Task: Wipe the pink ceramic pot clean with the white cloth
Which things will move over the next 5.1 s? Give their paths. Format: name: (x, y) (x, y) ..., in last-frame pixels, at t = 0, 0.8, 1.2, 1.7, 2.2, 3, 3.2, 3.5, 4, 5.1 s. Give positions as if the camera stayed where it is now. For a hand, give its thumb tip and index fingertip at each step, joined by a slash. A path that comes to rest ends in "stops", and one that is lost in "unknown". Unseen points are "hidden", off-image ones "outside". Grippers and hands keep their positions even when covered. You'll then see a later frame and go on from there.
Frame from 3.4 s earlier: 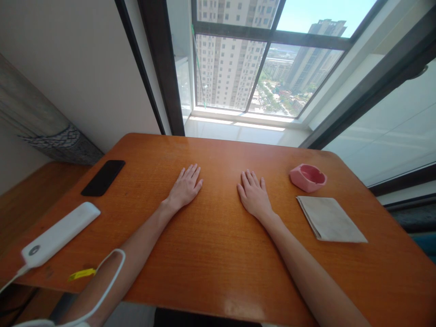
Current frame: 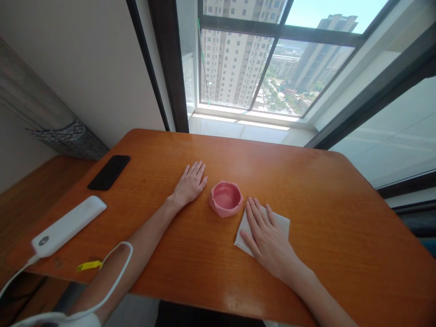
pink ceramic pot: (226, 199) (226, 199) (226, 199) (226, 199) (226, 199) (226, 199) (226, 199) (226, 199) (226, 199) (213, 189)
white cloth: (262, 233) (258, 233) (259, 233) (258, 233) (259, 233) (278, 257) (307, 189) (230, 199) (230, 197) (236, 201)
left hand: (205, 178)/(204, 166) (205, 178)/(203, 166) (205, 178)/(203, 166) (205, 178)/(203, 166) (206, 177)/(204, 165) (205, 178)/(203, 165) (205, 178)/(204, 166) (205, 178)/(204, 166) (204, 174)/(208, 163) (204, 205)/(209, 171)
right hand: (242, 232)/(246, 204) (237, 233)/(241, 205) (237, 233)/(241, 205) (237, 233)/(241, 205) (238, 236)/(245, 207) (281, 245)/(264, 232) (289, 199)/(288, 179) (226, 218)/(217, 195) (226, 206)/(224, 209) (229, 203)/(227, 197)

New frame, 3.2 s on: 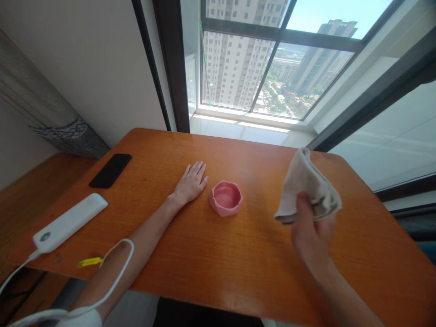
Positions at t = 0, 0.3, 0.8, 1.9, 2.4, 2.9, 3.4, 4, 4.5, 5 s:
pink ceramic pot: (226, 198) (226, 198) (226, 198) (215, 188) stops
white cloth: (307, 189) (231, 199) (231, 197) (235, 203) (232, 207) (236, 200) stops
left hand: (206, 178)/(206, 166) (207, 178)/(206, 166) (206, 173)/(210, 163) (206, 203)/(210, 171) (205, 208)/(212, 174) (206, 205)/(211, 173) (208, 203)/(215, 173) stops
right hand: (289, 199)/(288, 179) (227, 218)/(218, 195) (227, 206)/(225, 209) (230, 202)/(228, 196) (226, 213)/(231, 211) (230, 201)/(226, 196) (229, 198)/(226, 193) (226, 203)/(227, 199) (229, 197)/(226, 192) unknown

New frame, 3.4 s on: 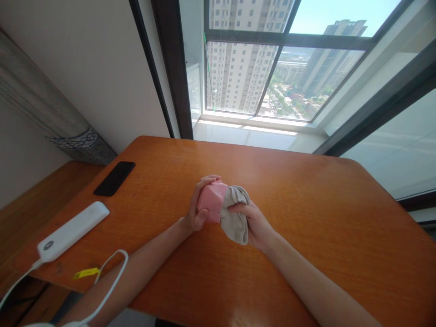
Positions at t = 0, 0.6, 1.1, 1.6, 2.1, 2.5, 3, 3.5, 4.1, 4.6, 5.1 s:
left hand: (205, 216)/(213, 182) (205, 218)/(214, 184) (208, 216)/(215, 182) (207, 219)/(214, 183) (207, 219)/(215, 184) (209, 221)/(217, 186) (208, 220)/(218, 186) (210, 218)/(219, 185) (210, 212)/(219, 178) (213, 220)/(218, 186) (209, 216)/(216, 185)

